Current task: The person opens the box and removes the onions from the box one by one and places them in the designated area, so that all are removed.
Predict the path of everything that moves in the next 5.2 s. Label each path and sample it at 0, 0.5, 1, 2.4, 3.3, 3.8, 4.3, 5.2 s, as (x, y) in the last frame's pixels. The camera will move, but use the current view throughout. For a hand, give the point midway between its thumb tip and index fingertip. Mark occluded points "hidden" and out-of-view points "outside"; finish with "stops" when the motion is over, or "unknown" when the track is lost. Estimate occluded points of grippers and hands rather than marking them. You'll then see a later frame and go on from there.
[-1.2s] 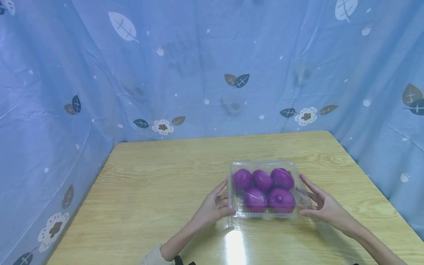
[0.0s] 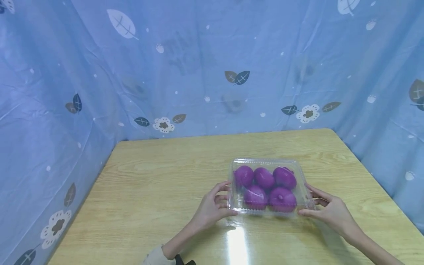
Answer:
left hand: (235, 199) (235, 200) (233, 202) (231, 154) (239, 133) (237, 140) (248, 171) (253, 181)
right hand: (306, 199) (307, 201) (308, 203) (305, 213) (315, 221) (317, 220) (319, 224) (319, 224)

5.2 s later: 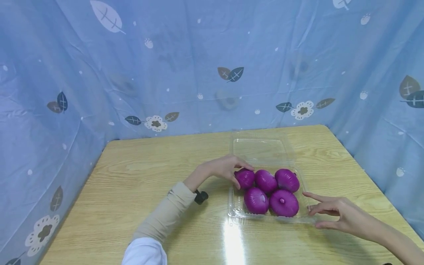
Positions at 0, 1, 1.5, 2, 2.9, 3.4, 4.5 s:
purple onion: (244, 178) (244, 173) (242, 170) (236, 158) (202, 152) (200, 132) (210, 147)
left hand: (249, 181) (253, 176) (249, 174) (246, 164) (210, 154) (208, 133) (216, 150)

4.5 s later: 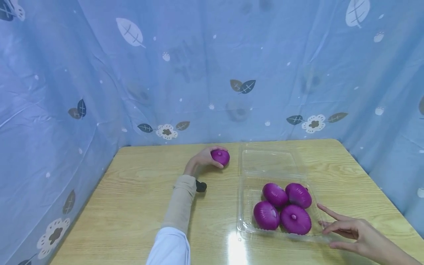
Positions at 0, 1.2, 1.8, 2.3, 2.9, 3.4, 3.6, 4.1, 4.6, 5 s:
left hand: (226, 159) (222, 157) (219, 154) (214, 151) (225, 171) (239, 191) (247, 199) (263, 206) (267, 209) (268, 214)

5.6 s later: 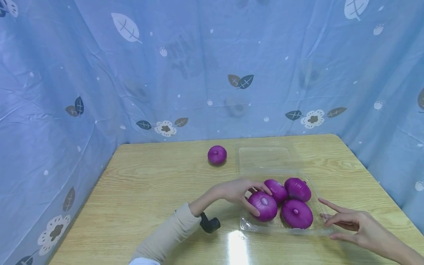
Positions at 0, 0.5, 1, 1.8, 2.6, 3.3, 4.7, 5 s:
purple onion: (262, 206) (265, 200) (263, 195) (255, 187) (251, 184) (222, 173) (192, 153) (193, 155)
left hand: (268, 207) (269, 202) (269, 196) (263, 185) (257, 186) (228, 175) (197, 153) (199, 156)

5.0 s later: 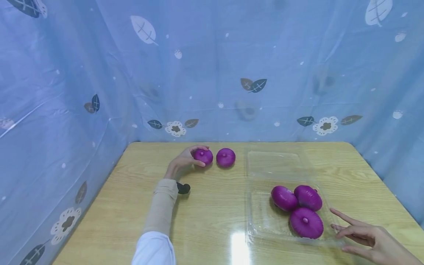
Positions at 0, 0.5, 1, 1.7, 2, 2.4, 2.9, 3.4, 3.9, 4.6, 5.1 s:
left hand: (208, 158) (209, 157) (209, 158) (205, 158) (204, 158) (197, 149) (202, 157) (243, 192) (271, 193) (290, 194) (287, 194)

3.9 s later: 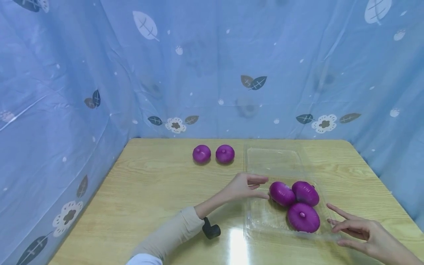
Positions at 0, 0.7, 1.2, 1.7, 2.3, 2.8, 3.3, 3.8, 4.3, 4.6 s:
purple onion: (282, 194) (283, 194) (279, 187) (264, 186) (263, 185) (256, 181) (249, 180) (209, 171) (169, 164) (169, 155)
left hand: (270, 189) (288, 190) (285, 190) (272, 187) (268, 188) (265, 183) (256, 183) (214, 173) (174, 165) (173, 154)

